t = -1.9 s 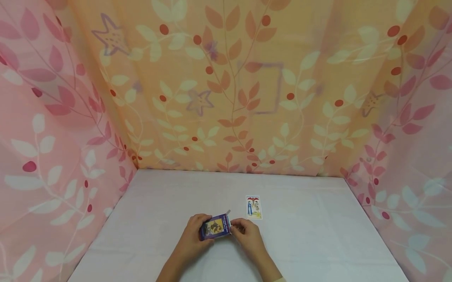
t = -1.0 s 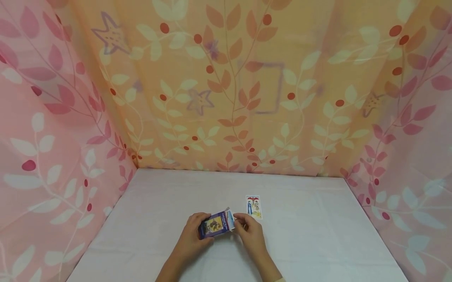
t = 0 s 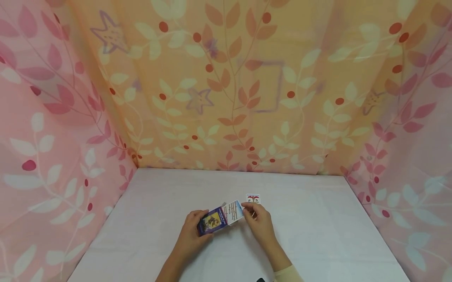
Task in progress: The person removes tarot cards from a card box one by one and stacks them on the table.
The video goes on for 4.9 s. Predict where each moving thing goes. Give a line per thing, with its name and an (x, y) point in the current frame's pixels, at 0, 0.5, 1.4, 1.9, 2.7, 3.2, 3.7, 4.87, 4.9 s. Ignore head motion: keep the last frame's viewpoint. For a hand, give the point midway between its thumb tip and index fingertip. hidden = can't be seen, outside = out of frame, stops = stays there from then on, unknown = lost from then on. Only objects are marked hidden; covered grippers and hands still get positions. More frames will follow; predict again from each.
white card with printed text: (232, 212) (236, 210) (245, 196) (249, 196) (253, 201) (254, 202) stops
right hand: (242, 210) (248, 204) (259, 187) (260, 184) (257, 186) (257, 188) (256, 190) stops

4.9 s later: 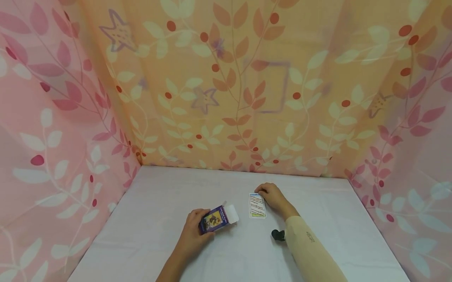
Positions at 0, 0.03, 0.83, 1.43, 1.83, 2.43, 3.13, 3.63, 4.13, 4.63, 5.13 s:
right hand: (257, 193) (257, 193) (257, 194) (259, 193) (257, 196) (246, 202) (235, 209) (231, 214) (229, 218) stops

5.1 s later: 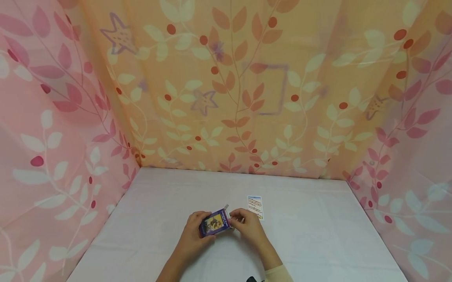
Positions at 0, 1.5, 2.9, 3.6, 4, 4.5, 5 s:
tarot card with multicolored picture: hidden (231, 214) (238, 207) (246, 198) (250, 195) (253, 197) (256, 201)
right hand: (228, 219) (235, 212) (248, 197) (256, 187) (258, 184) (258, 185) (258, 188)

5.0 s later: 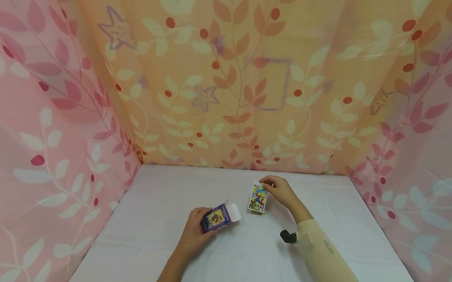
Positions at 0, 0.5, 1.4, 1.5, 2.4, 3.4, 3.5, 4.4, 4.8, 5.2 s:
right hand: (261, 185) (259, 186) (260, 190) (259, 191) (258, 192) (257, 192) (257, 192) (254, 198) (250, 205) (244, 209)

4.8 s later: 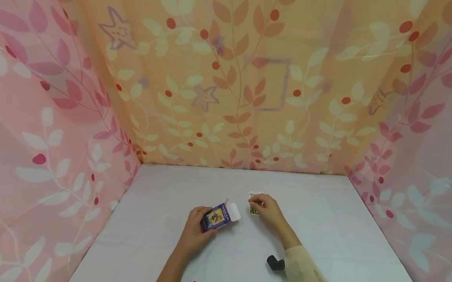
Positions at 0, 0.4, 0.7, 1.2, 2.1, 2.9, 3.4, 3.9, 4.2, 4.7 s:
right hand: (249, 204) (243, 208) (239, 211) (232, 216) (230, 217) (230, 216) (232, 212) (234, 210) (236, 208) (242, 205)

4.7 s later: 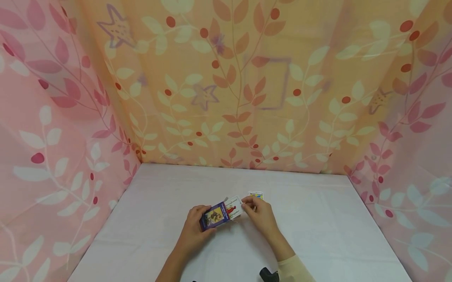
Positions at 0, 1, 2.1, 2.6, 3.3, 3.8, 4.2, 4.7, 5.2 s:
white tarot card with red figure: (234, 208) (237, 206) (246, 202) (251, 200) (254, 198) (257, 199) stops
left hand: (212, 220) (212, 220) (212, 220) (212, 220) (211, 219) (213, 215) stops
right hand: (241, 204) (249, 200) (259, 193) (263, 190) (262, 186) (263, 185) (261, 185) stops

